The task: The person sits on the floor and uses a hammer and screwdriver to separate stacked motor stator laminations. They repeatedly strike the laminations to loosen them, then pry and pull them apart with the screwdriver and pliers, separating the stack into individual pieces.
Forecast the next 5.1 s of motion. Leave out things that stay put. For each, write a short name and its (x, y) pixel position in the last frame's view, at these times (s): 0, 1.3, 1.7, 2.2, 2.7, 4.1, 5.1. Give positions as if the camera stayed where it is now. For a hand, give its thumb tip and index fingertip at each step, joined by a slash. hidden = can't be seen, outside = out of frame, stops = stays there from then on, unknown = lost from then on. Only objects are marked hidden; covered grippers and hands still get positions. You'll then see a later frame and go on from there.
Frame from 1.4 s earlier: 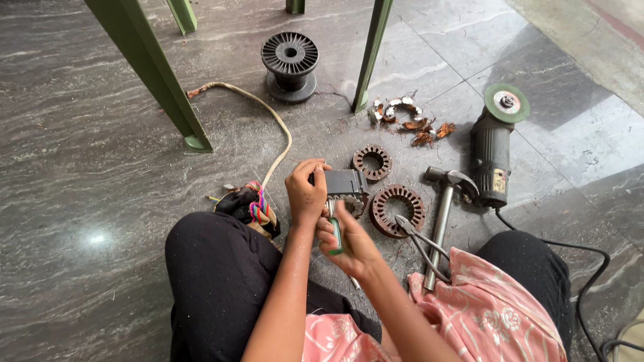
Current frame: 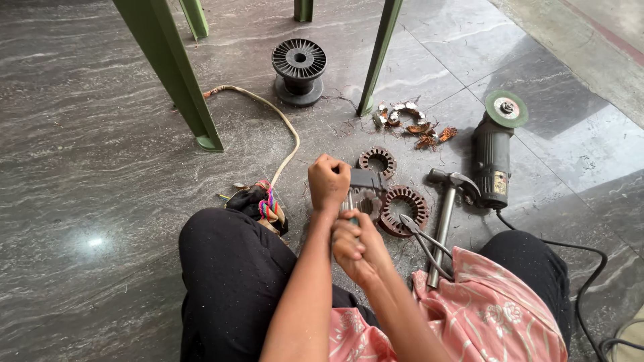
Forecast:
square motor stator with white slot ends: (357, 187) (357, 189) (352, 187) (353, 193) (312, 182) (334, 205) (335, 203)
green-handled screwdriver: (352, 216) (348, 207) (343, 211) (341, 207) (457, 189) (413, 234) (392, 220)
metal pliers: (425, 244) (425, 244) (425, 244) (425, 244) (425, 244) (416, 238) (383, 268)
large rusty slotted lamination ring: (402, 210) (402, 210) (402, 210) (402, 210) (402, 210) (402, 210) (389, 204)
left hand: (342, 162)/(345, 165) (337, 164)/(336, 166) (328, 164)/(328, 168) (331, 168)/(332, 173) (278, 175)/(282, 183) (308, 180)/(320, 182) (309, 178)/(320, 181)
right hand: (351, 208)/(348, 216) (352, 206)/(351, 217) (349, 199)/(350, 210) (349, 209)/(359, 224) (458, 227)/(453, 248) (410, 269)/(426, 241) (377, 237)/(404, 224)

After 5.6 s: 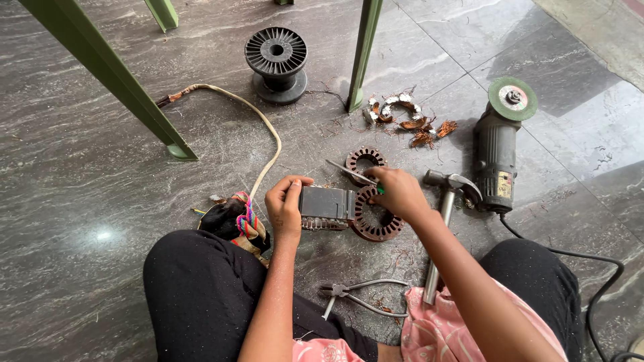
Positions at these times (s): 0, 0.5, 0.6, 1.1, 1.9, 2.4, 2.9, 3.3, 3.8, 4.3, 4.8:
square motor stator with white slot ends: (326, 206) (328, 203) (327, 203) (326, 202) (319, 206) (392, 217) (399, 215) (398, 215) (394, 207) stops
green-handled screwdriver: (366, 181) (371, 188) (385, 184) (365, 205) (358, 191) (395, 170) (382, 169) (368, 179) (363, 177) (385, 174) (381, 173)
left hand: (297, 181)/(310, 183) (298, 179)/(311, 181) (298, 179)/(312, 182) (297, 177)/(311, 181) (284, 183)/(299, 179) (347, 204)/(365, 200) (355, 207)/(375, 203) (328, 195)/(331, 213) (366, 215)/(348, 197) (380, 195)/(384, 184) (373, 194)/(380, 185)
right hand: (372, 202)/(366, 174) (372, 205)/(366, 176) (377, 200)/(378, 183) (351, 227)/(356, 203) (335, 226)/(352, 187) (401, 204)/(392, 173) (408, 199)/(384, 169) (404, 197)/(370, 181) (391, 189)/(377, 178) (388, 184)/(374, 171) (380, 181)/(374, 160)

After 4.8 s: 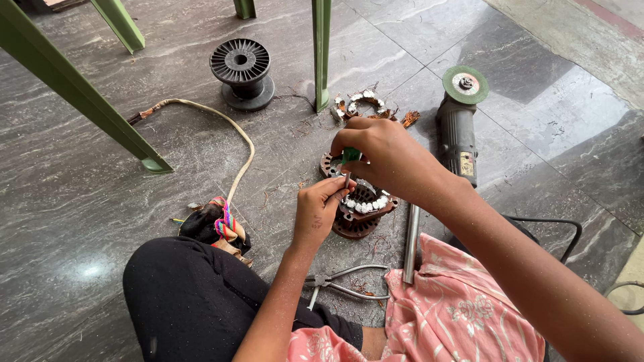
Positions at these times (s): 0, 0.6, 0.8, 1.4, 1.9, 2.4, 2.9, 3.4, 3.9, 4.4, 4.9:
green-handled screwdriver: (349, 166) (356, 169) (357, 168) (362, 172) (367, 170) (369, 167) (369, 167) (369, 168) (369, 168) (354, 170) (327, 160)
steel claw hammer: (413, 225) (413, 225) (413, 225) (413, 225) (413, 225) (413, 225) (413, 225) (413, 225) (413, 225) (413, 225) (405, 209)
right hand: (346, 172)/(339, 152) (352, 175)/(347, 157) (353, 176)/(350, 158) (357, 178)/(355, 162) (361, 177)/(364, 160) (359, 171)/(368, 156) (358, 169)/(370, 153) (358, 170)/(369, 155) (354, 170)/(368, 157) (354, 156)/(364, 134) (395, 190)/(405, 186)

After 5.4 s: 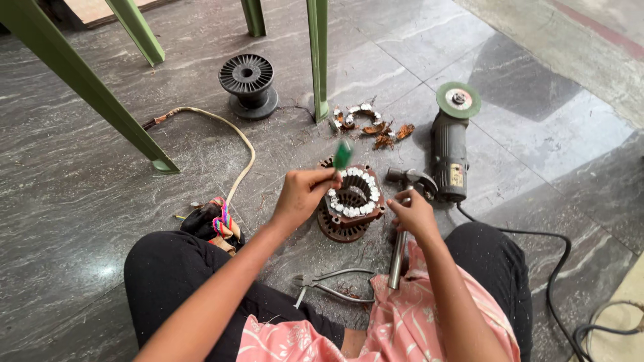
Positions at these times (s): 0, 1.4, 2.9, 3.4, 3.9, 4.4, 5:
green-handled screwdriver: (340, 165) (340, 170) (345, 172) (346, 169) (345, 172) (353, 174) (354, 183)
steel claw hammer: (404, 219) (404, 221) (446, 175) (436, 158) (434, 142) (439, 132) (399, 176)
left hand: (340, 179)/(345, 174) (341, 188)/(346, 183) (342, 190)/(345, 184) (345, 187)/(349, 183) (344, 188)/(348, 183) (348, 191)/(352, 183) (349, 197)/(353, 189)
right hand: (389, 202)/(398, 199) (390, 207)/(404, 200) (441, 176)/(434, 162) (428, 177)/(434, 126) (436, 165)/(442, 107) (445, 156)/(449, 97) (399, 201)/(391, 158)

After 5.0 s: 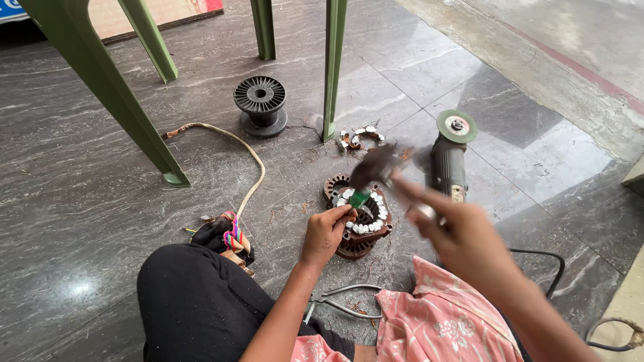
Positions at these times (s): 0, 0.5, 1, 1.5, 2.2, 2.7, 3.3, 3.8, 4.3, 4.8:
green-handled screwdriver: (356, 202) (355, 207) (356, 209) (357, 215) (358, 215) (357, 218) (353, 216) stops
steel claw hammer: (408, 196) (402, 211) (420, 210) (444, 244) (441, 207) (411, 224) (434, 207) (460, 191) (432, 206) (440, 212)
left hand: (352, 216)/(355, 208) (351, 218)/(351, 210) (351, 221)/(353, 212) (352, 227)/(354, 219) (353, 227)/(356, 217) (355, 230)/(358, 218) (352, 227)/(354, 213) (352, 229)/(354, 215) (313, 214)/(319, 197) (335, 213)/(331, 205)
right hand: (407, 220)/(398, 179) (401, 231)/(393, 189) (423, 238)/(423, 203) (444, 257)/(449, 224) (431, 247)/(431, 196) (415, 245)/(417, 204) (438, 244)/(438, 198) (461, 233)/(469, 189) (437, 245)/(439, 199) (437, 204)/(441, 178)

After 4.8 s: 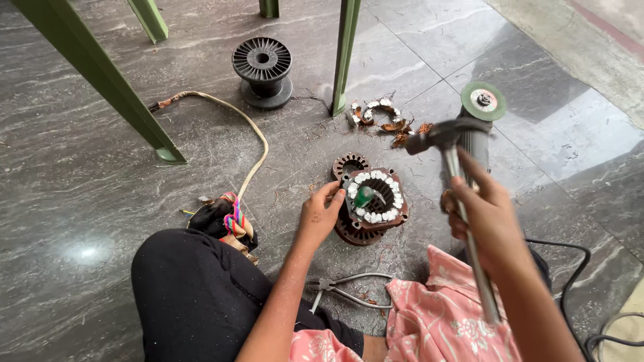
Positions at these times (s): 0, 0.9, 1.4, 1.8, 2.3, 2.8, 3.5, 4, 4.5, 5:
square motor stator with white slot ends: (374, 199) (368, 205) (367, 208) (374, 204) (364, 215) (367, 205) (360, 193) (354, 191) stops
green-handled screwdriver: (362, 199) (362, 199) (330, 203) (318, 192) (316, 189) (316, 180) (360, 226) stops
steel claw hammer: (461, 196) (418, 202) stops
copper wire bundle with white sleeve: hidden hidden hidden hidden hidden hidden hidden (373, 234) (407, 233) (412, 220)
left hand: (342, 191)/(337, 182) (333, 195)/(333, 191) (304, 189)/(347, 192) (293, 177)/(323, 180) (337, 201)/(321, 190) (354, 191)/(348, 179) (370, 191)/(365, 149) (361, 184)/(356, 143) stops
right hand: (457, 187)/(461, 158) (387, 196)/(400, 191) (382, 203)/(392, 206) (400, 199)/(402, 198) (384, 212)/(391, 213) (382, 216)/(385, 215) (360, 233)/(373, 231) (371, 247)/(387, 253) (404, 245)/(410, 252) (423, 225)/(407, 226)

